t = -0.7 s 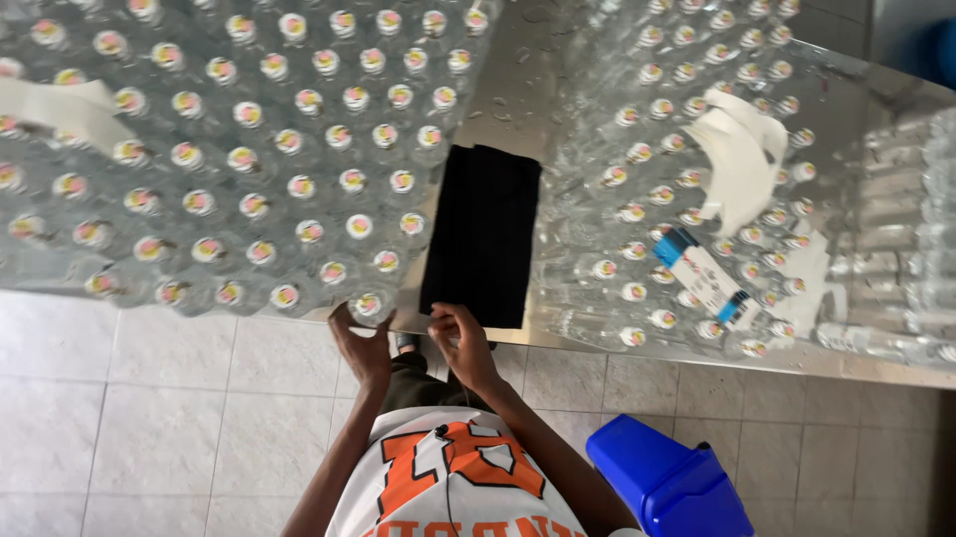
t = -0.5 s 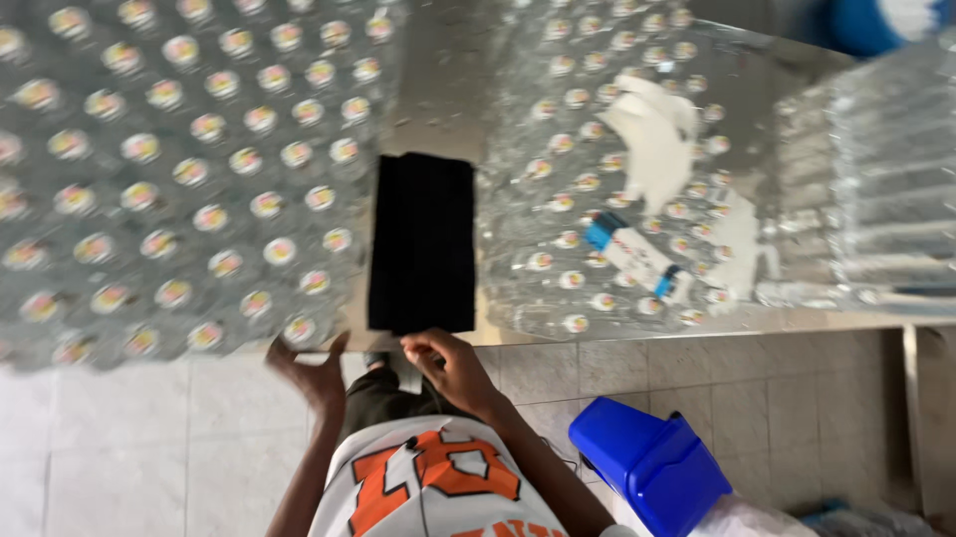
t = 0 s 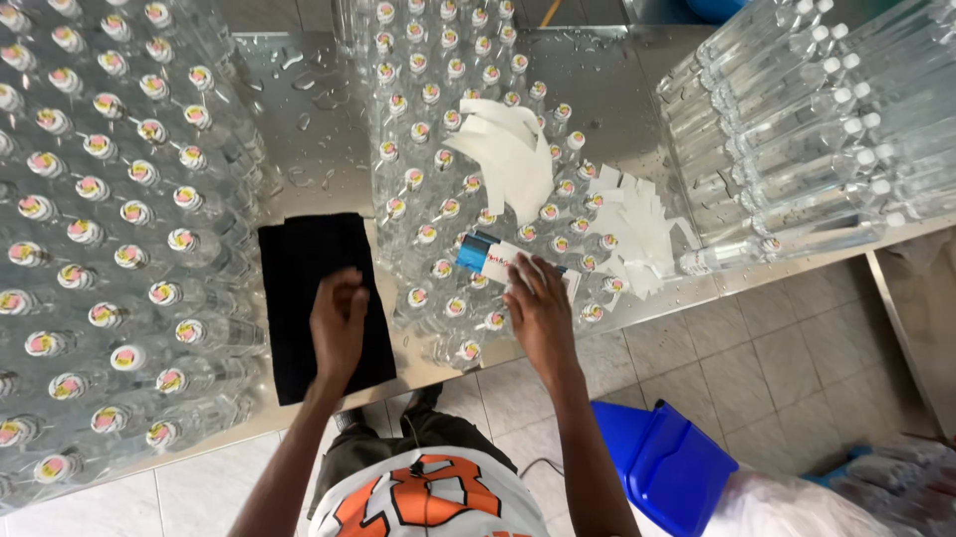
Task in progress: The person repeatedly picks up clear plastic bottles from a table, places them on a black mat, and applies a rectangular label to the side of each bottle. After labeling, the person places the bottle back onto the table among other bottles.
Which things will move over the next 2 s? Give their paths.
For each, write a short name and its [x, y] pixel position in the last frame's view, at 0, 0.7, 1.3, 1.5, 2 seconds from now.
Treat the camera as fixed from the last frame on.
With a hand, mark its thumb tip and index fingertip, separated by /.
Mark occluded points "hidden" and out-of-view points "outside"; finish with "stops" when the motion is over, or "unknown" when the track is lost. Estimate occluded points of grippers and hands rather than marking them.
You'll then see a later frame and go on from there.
clear plastic bottle: [394, 231] [344, 244] [336, 325] [340, 327] [302, 347]
rectangular label with white backing: [515, 267] [515, 265] [504, 268] [475, 295] [349, 353]
left hand: [359, 295]/[352, 277] [360, 249]/[312, 230] [357, 300]/[306, 298] [347, 299]/[316, 295] [302, 340]/[313, 326]
right hand: [507, 292]/[510, 271] [497, 287]/[500, 275] [524, 275]/[522, 267] [495, 302]/[498, 284] [373, 357]/[374, 333]

